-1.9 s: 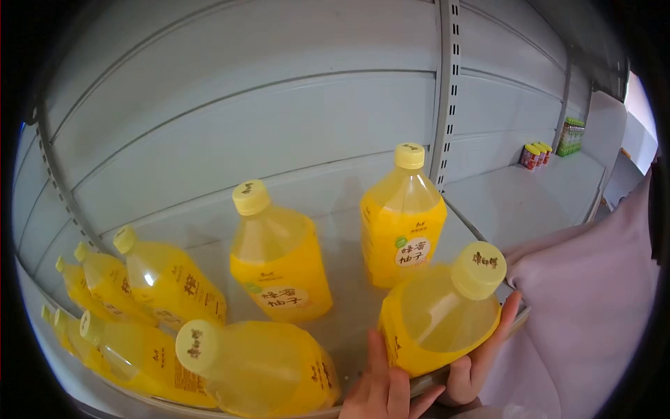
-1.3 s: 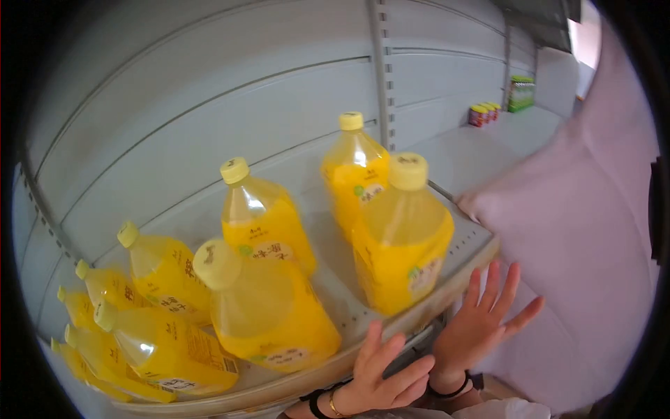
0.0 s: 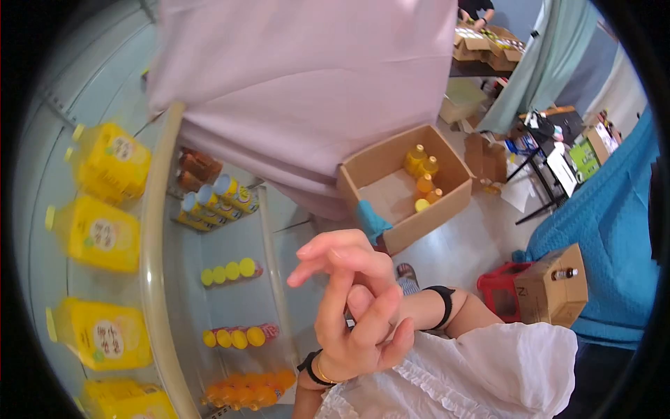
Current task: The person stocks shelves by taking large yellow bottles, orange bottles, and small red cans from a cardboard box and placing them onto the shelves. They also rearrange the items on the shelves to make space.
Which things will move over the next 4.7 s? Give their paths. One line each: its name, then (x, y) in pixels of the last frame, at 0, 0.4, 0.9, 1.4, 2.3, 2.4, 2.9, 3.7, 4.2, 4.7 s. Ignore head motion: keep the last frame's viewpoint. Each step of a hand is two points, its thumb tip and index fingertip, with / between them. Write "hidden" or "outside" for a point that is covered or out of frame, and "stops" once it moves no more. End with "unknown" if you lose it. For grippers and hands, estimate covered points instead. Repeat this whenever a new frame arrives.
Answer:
large yellow honey pomelo drink bottle: (427, 170) (427, 170) (427, 170) (427, 168) (424, 177) (424, 174) (422, 147) (353, 234) (345, 344) (351, 321)
left hand: (392, 304)/(397, 293) (442, 177)/(440, 148) (425, 153)/(402, 136) (425, 176)/(407, 165) (424, 180)/(407, 172) (421, 182)/(403, 175) (411, 177)/(395, 174) (370, 274)/(291, 247) (368, 376)/(276, 360) (376, 366)/(266, 344)
right hand: (411, 319)/(328, 264) (453, 148)/(402, 119) (402, 136)/(402, 132) (431, 170)/(428, 159) (425, 184)/(422, 166) (425, 181)/(424, 163) (432, 158)/(427, 135) (400, 242)/(395, 172) (402, 285)/(352, 277) unknown

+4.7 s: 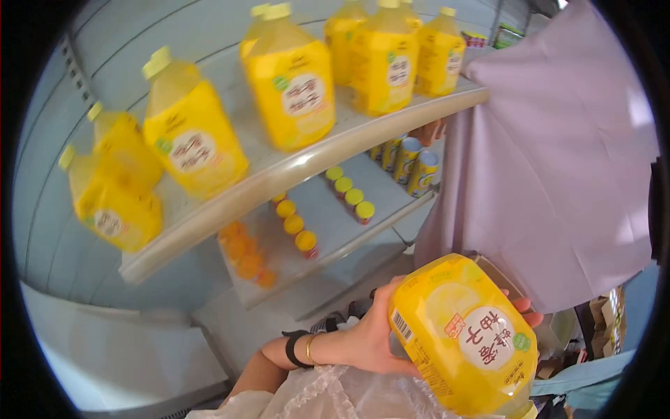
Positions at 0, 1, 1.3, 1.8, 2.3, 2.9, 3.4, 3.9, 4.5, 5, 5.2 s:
large yellow honey pomelo drink bottle: (466, 337) (525, 85) (507, 62) (466, 29) (452, 24) stops
left hand: (420, 375)/(412, 282) (506, 122)/(482, 87) (480, 114)/(481, 96) (481, 110)/(481, 97) (475, 118)/(477, 102) (476, 117)/(475, 110) (471, 168)/(469, 165) (408, 265)/(397, 266) (437, 334)/(436, 330) (480, 304)/(480, 298) (490, 296)/(489, 293)

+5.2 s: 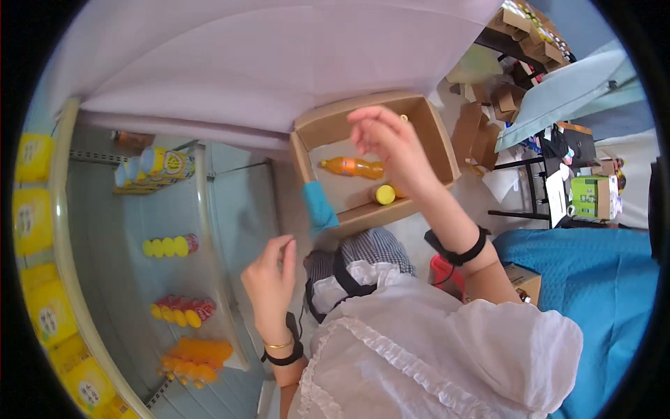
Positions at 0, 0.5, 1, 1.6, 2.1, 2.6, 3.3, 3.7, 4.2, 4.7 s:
large yellow honey pomelo drink bottle: (395, 127) (395, 127) (394, 127) (388, 135) (400, 138) (385, 167) (264, 371) outside outside (96, 337)
left hand: (293, 245)/(288, 242) (359, 178)/(353, 172) (362, 187)/(354, 179) (368, 197)/(354, 186) (371, 203)/(358, 193) (335, 196)/(322, 183) (285, 374)/(216, 362) outside outside (128, 333)/(83, 353)
right hand: (366, 126)/(349, 123) (411, 125)/(408, 122) (401, 136)/(401, 116) (394, 146)/(386, 123) (399, 146)/(406, 122) (402, 189)/(408, 139) (295, 399)/(246, 357) outside/(224, 416) outside (64, 272)/(63, 311)

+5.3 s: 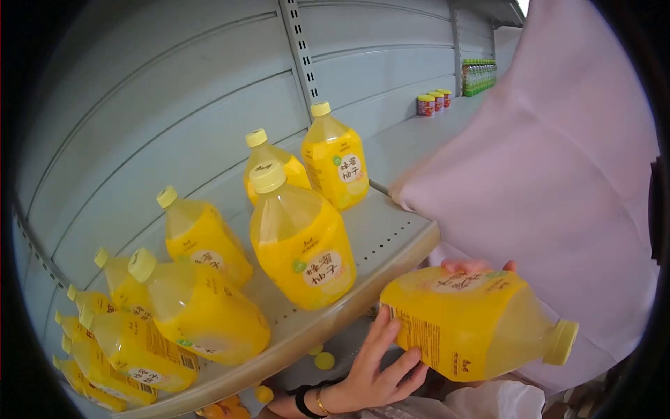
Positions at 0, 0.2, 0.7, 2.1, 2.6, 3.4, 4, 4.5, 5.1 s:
large yellow honey pomelo drink bottle: (471, 323) (457, 266) (385, 192) (376, 196) stops
left hand: (425, 367)/(415, 343) (427, 330)/(407, 288) (421, 290)/(397, 242) outside outside outside outside outside outside
right hand: (511, 270)/(462, 260) (483, 240)/(458, 206) (415, 186)/(398, 175) (338, 403)/(354, 383) outside outside outside outside outside

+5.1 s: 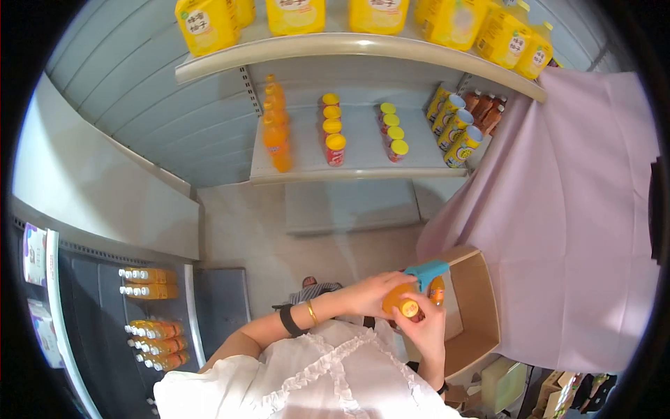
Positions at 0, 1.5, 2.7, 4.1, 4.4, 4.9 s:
orange soda bottle: (403, 302) (303, 139) hidden (296, 128) stops
left hand: (397, 315)/(413, 282) (274, 162)/(268, 147) (279, 139)/(274, 127) (291, 209)/(300, 195) (308, 243)/(311, 232) (330, 289)/(335, 273)
right hand: (397, 308)/(405, 297) (295, 126)/(300, 119) (288, 92)/(294, 86) (316, 251)/(319, 245) (353, 271)/(355, 264) (383, 309)/(384, 304)

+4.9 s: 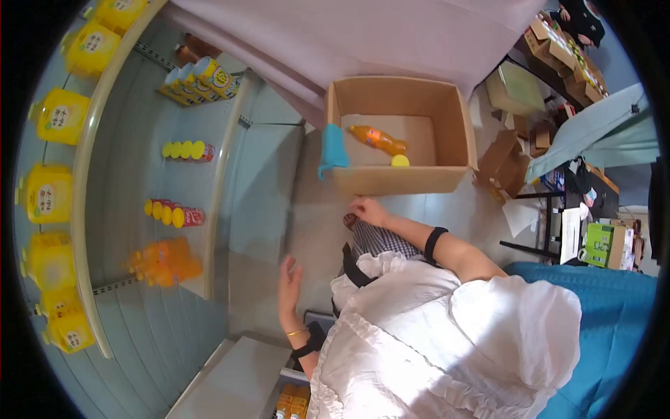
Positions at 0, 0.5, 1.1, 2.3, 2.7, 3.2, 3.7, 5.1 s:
orange soda bottle: (378, 139) (378, 139) (378, 139) (363, 124) (296, 261) (278, 303) (220, 282) (172, 256)
left hand: (303, 272)/(292, 259) (342, 282)/(329, 273) (362, 209)/(353, 210) (379, 195)/(358, 184) (340, 269)/(300, 264) (316, 307)/(285, 303) (245, 286)/(224, 286) (125, 257)/(126, 256)
right hand: (353, 214)/(349, 210) (395, 170)/(387, 167) (387, 136)/(387, 127) (385, 145)/(365, 121) (328, 282)/(298, 258) (307, 324)/(278, 301) (238, 300)/(217, 280) (183, 265)/(169, 245)

